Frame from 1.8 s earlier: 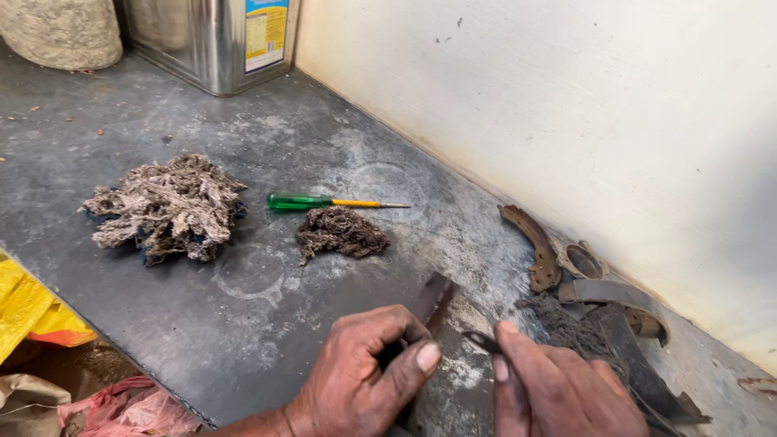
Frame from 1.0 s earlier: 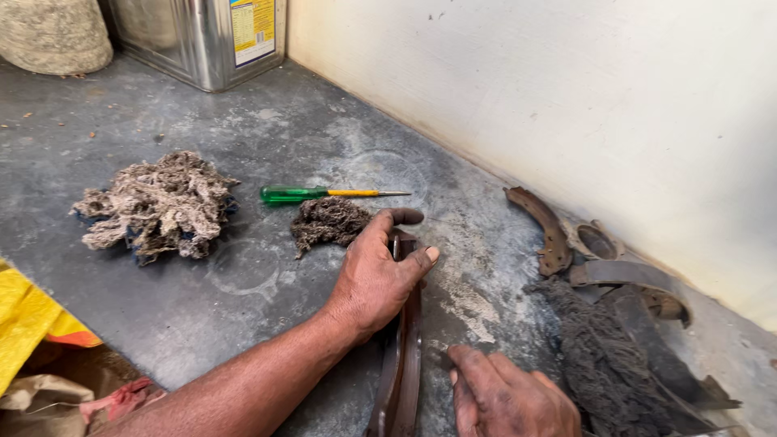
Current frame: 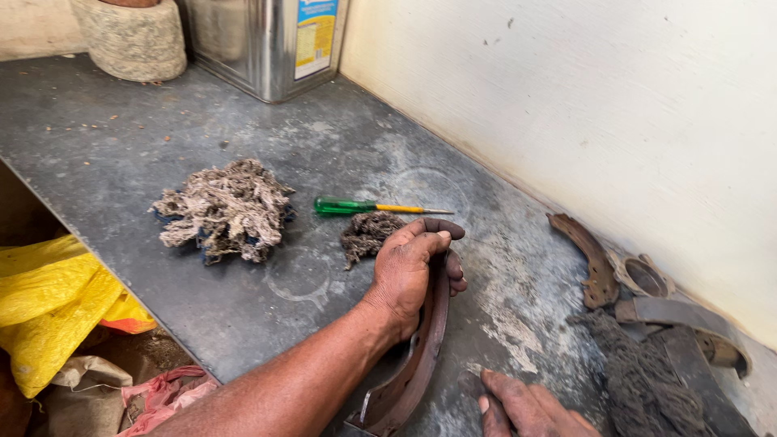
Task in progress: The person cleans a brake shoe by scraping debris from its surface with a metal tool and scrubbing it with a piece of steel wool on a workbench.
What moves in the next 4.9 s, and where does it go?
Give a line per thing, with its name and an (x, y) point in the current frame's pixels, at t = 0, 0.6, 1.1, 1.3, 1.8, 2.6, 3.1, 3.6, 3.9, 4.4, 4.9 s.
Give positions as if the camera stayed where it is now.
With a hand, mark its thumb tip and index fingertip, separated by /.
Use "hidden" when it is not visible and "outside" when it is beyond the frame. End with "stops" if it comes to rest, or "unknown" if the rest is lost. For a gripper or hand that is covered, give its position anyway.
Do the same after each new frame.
curved brown brake shoe: (425, 340) (433, 329) (431, 332) (431, 333) (427, 331) (432, 330) (433, 330) (433, 330) (429, 328) (433, 325) (422, 328)
flat metal scraper blade: (493, 377) (499, 372) (587, 375) (585, 391) (591, 386) (606, 388) (604, 394) (584, 379) (606, 383) (612, 403) hidden
left hand: (444, 236)/(457, 233) (430, 226)/(442, 222) (439, 234)/(451, 227) (435, 231)/(448, 226) (437, 233)/(448, 229) (440, 231)/(452, 228) (440, 231)/(448, 230) (436, 235)/(447, 230) (434, 230)/(444, 227) (433, 226)/(442, 221) (422, 230)/(433, 222)
right hand: (487, 399)/(493, 369) (511, 387)/(512, 351) (470, 314)/(454, 280) (471, 340)/(441, 298) (471, 335)/(452, 295) (470, 344)/(449, 303) (467, 344)/(446, 299) (465, 323)/(447, 278) (464, 338)/(442, 303) (473, 357)/(448, 321) (477, 365)/(444, 347)

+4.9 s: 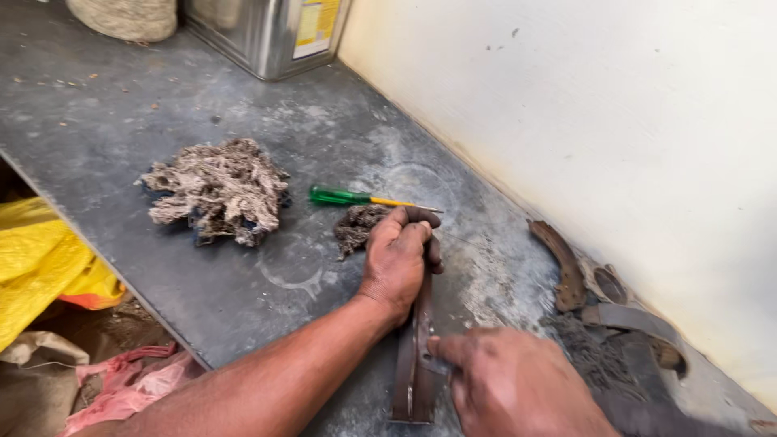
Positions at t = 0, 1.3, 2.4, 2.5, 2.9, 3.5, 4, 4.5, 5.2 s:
flat metal scraper blade: hidden (602, 420) outside outside (614, 426) (614, 429) (623, 420) (609, 417) (592, 426)
left hand: (425, 227)/(436, 220) (437, 230)/(446, 229) (441, 231)/(451, 231) (442, 231)/(450, 230) (441, 231)/(451, 229) (446, 229)/(454, 230) (445, 225)/(453, 225) (451, 233)/(460, 232) (451, 224)/(456, 220)
right hand: (472, 361)/(438, 342) (483, 371)/(452, 341) (481, 419)/(457, 384) (486, 395)/(456, 367) (475, 383)/(450, 350) (478, 391)/(453, 353) (483, 374)/(456, 337) (478, 370)/(450, 339) (484, 357)/(464, 310)

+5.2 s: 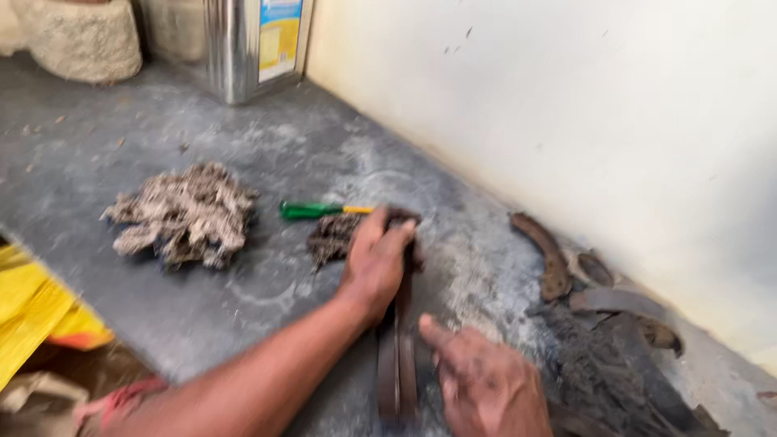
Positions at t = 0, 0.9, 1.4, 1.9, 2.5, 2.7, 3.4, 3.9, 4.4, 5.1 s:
curved brown brake shoe: (398, 325) (418, 282) (415, 288) (413, 282) (425, 285) (425, 287) (429, 289) (429, 291) (412, 289) (433, 348)
flat metal scraper blade: (559, 416) hidden hidden (426, 322) (480, 307) (449, 313) (405, 320) hidden hidden hidden
left hand: (410, 226)/(416, 222) (459, 197)/(457, 190) (457, 185)/(453, 187) (473, 193)/(462, 195) (427, 176)/(430, 193) (426, 179)/(432, 198) (429, 181)/(437, 207) (441, 180)/(443, 208) (459, 179)/(447, 205) (495, 230)/(471, 246)
right hand: (451, 356)/(426, 310) (450, 327)/(444, 304) (430, 350)/(421, 321) (444, 358)/(431, 323) (480, 314)/(486, 292) (456, 327)/(455, 298) (420, 337)/(413, 308) (426, 343)/(419, 316) (428, 352)/(421, 325) (449, 320)/(447, 280)

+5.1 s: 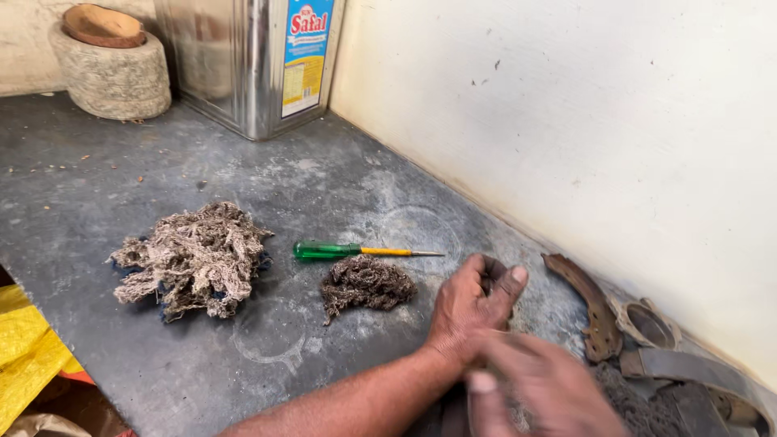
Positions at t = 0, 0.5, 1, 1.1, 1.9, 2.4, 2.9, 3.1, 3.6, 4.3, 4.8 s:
curved brown brake shoe: (455, 407) (475, 357) (463, 366) (467, 369) (479, 370) (486, 367) (496, 364) (494, 360) (488, 355) (475, 364) (475, 364)
small dark wad of steel wool: (365, 285) (434, 309) (514, 337) (521, 346) (521, 324) (531, 326) (549, 322) (539, 320) (558, 323) (498, 328) (480, 401)
left hand: (526, 270)/(498, 283) (501, 252)/(498, 264) (492, 252)/(492, 259) (499, 253)/(500, 261) (512, 262)/(513, 256) (525, 258)/(527, 256) (542, 276)/(543, 285) (529, 265)/(527, 280) (520, 257)/(519, 281) (505, 256)/(507, 284) (529, 266)/(522, 289)
right hand: (473, 378)/(471, 329) (346, 310)/(348, 296) (520, 333)/(523, 284) (526, 345)/(530, 301) (500, 328)/(521, 305) (511, 329)/(535, 311) (523, 317)/(551, 311) (517, 320)/(535, 308) (568, 323)/(593, 307) (501, 348)/(502, 320) (493, 432)/(489, 414)

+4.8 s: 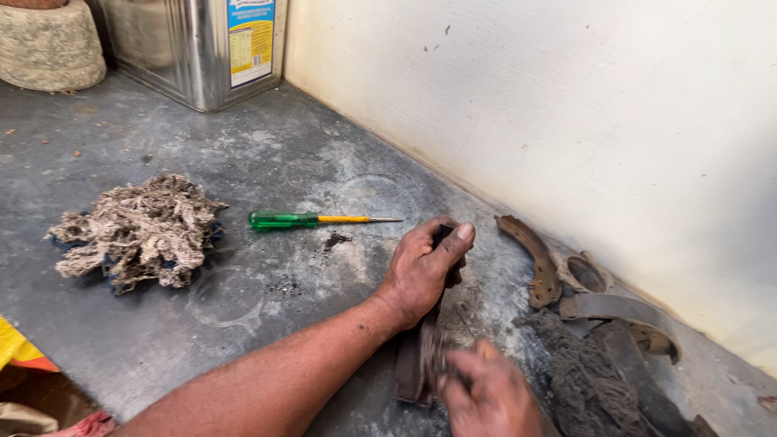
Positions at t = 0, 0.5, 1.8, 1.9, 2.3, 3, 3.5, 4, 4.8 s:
curved brown brake shoe: (424, 322) (427, 320) (418, 315) (416, 316) (415, 313) (381, 251) (322, 151) (290, 116) (356, 191)
small dark wad of steel wool: (433, 358) (465, 287) (470, 278) (449, 258) (437, 300) outside (473, 340) (272, 380) (388, 293)
left hand: (470, 226)/(467, 251) (465, 225)/(464, 244) (437, 216)/(455, 234) (441, 214)/(448, 241) (437, 212)/(444, 236) (346, 142)/(379, 169) outside/(310, 43) outside (320, 36)/(364, 84)
right hand: (446, 386)/(444, 370) (458, 292)/(465, 270) (489, 278)/(491, 253) (433, 285)/(438, 268) (434, 329)/(432, 311) (382, 365)/(380, 333) (462, 362)/(470, 332) (362, 286)/(365, 262) (385, 317)/(385, 298)

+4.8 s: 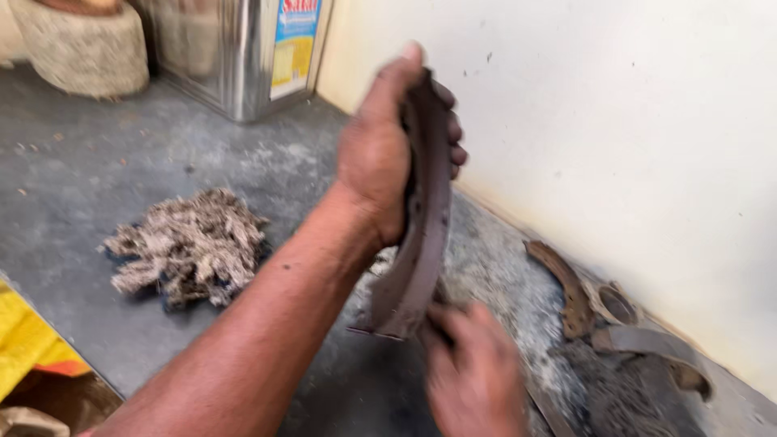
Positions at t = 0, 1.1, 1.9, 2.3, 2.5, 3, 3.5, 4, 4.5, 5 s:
curved brown brake shoe: (426, 212) (472, 341) (477, 369) (474, 344) (470, 348) (467, 344) (469, 343) (459, 336) (459, 330) (452, 335)
flat metal scraper blade: (546, 407) (546, 407) (546, 407) (546, 407) hidden hidden hidden (572, 389) (570, 370) hidden
small dark wad of steel wool: (437, 313) (532, 362) (496, 321) (449, 420) (541, 408) (516, 369) (520, 329) (501, 306) stops
left hand: (407, 59)/(442, 106) (493, 234)/(499, 268) (519, 266)/(514, 296) (496, 244)/(499, 275) (489, 243)/(501, 278) (471, 239)/(491, 265) (468, 237)/(489, 263) (450, 223)/(457, 248) (437, 218)/(450, 242) (445, 227)/(448, 243)
right hand: (435, 337)/(434, 318) (559, 371)/(540, 348) (497, 359)/(495, 323) (478, 432)/(446, 423) (564, 393)/(545, 363) (555, 377)/(545, 333) (540, 353)/(563, 315) (529, 386)/(556, 359) (550, 376)/(548, 354) outside/(470, 390)

